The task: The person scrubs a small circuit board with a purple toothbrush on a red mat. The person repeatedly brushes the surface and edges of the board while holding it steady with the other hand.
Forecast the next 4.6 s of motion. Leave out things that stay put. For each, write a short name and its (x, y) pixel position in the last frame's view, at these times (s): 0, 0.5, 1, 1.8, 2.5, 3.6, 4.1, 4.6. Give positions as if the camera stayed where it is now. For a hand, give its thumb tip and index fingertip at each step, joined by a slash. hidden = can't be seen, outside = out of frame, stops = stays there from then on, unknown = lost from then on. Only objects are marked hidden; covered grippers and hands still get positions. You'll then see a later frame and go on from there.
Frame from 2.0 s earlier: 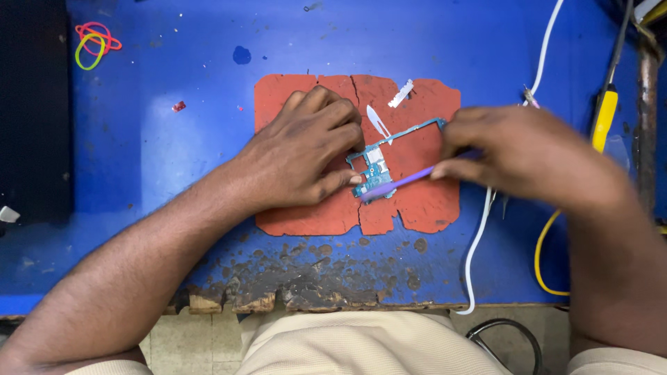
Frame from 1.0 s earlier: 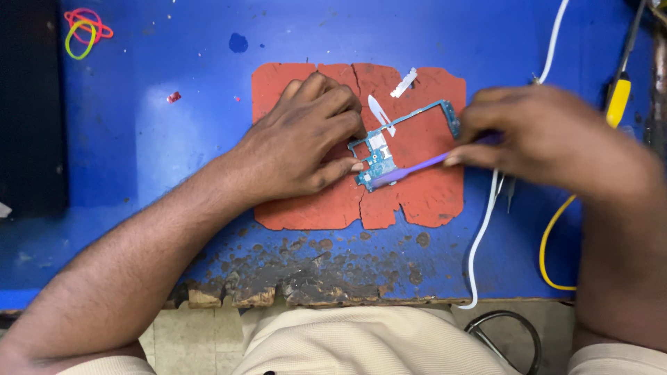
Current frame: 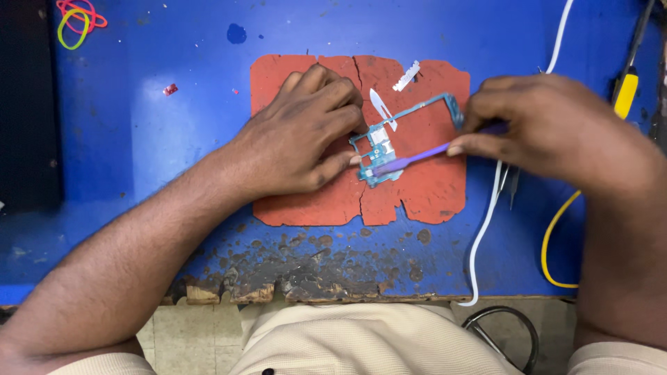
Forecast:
purple toothbrush: (434, 152) (418, 151) (435, 147) (438, 142) (436, 144) (416, 164) (440, 149) (417, 152)
right hand: (454, 157)/(468, 139) (447, 152)/(464, 131) (456, 154)/(470, 130) (458, 150)/(473, 130) (447, 151)/(464, 127) (451, 163)/(469, 142) (453, 159)/(468, 136) (440, 154)/(460, 134)

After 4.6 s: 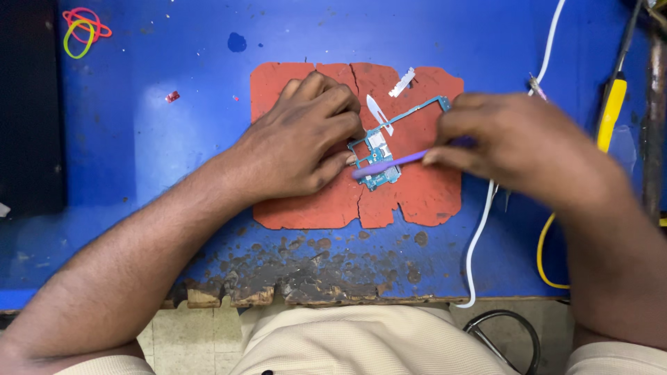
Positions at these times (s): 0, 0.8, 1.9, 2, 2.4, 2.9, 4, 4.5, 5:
purple toothbrush: (414, 157) (419, 160) (432, 158) (435, 154) (418, 160) (420, 166) (440, 148) (415, 166) (428, 157)
right hand: (436, 159)/(455, 139) (442, 163)/(461, 142) (449, 167)/(462, 143) (444, 164)/(464, 141) (436, 163)/(454, 142) (442, 170)/(455, 147) (452, 155)/(466, 135) (438, 165)/(455, 142) (446, 163)/(459, 141)

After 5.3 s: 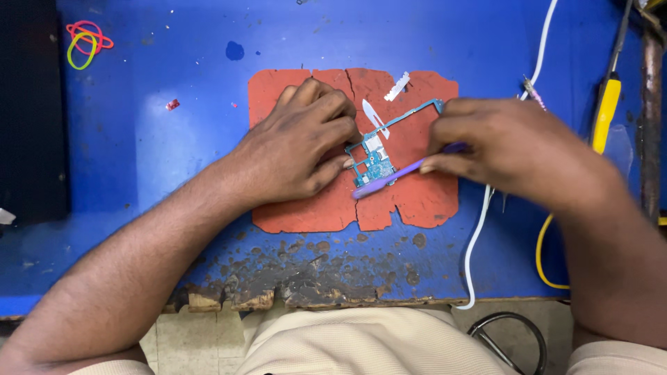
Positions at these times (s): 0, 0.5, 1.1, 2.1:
purple toothbrush: (412, 168) (425, 156) (428, 148) (425, 155)
right hand: (434, 169)/(450, 146) (435, 164)/(450, 145) (443, 154)/(453, 135) (445, 160)/(458, 140)

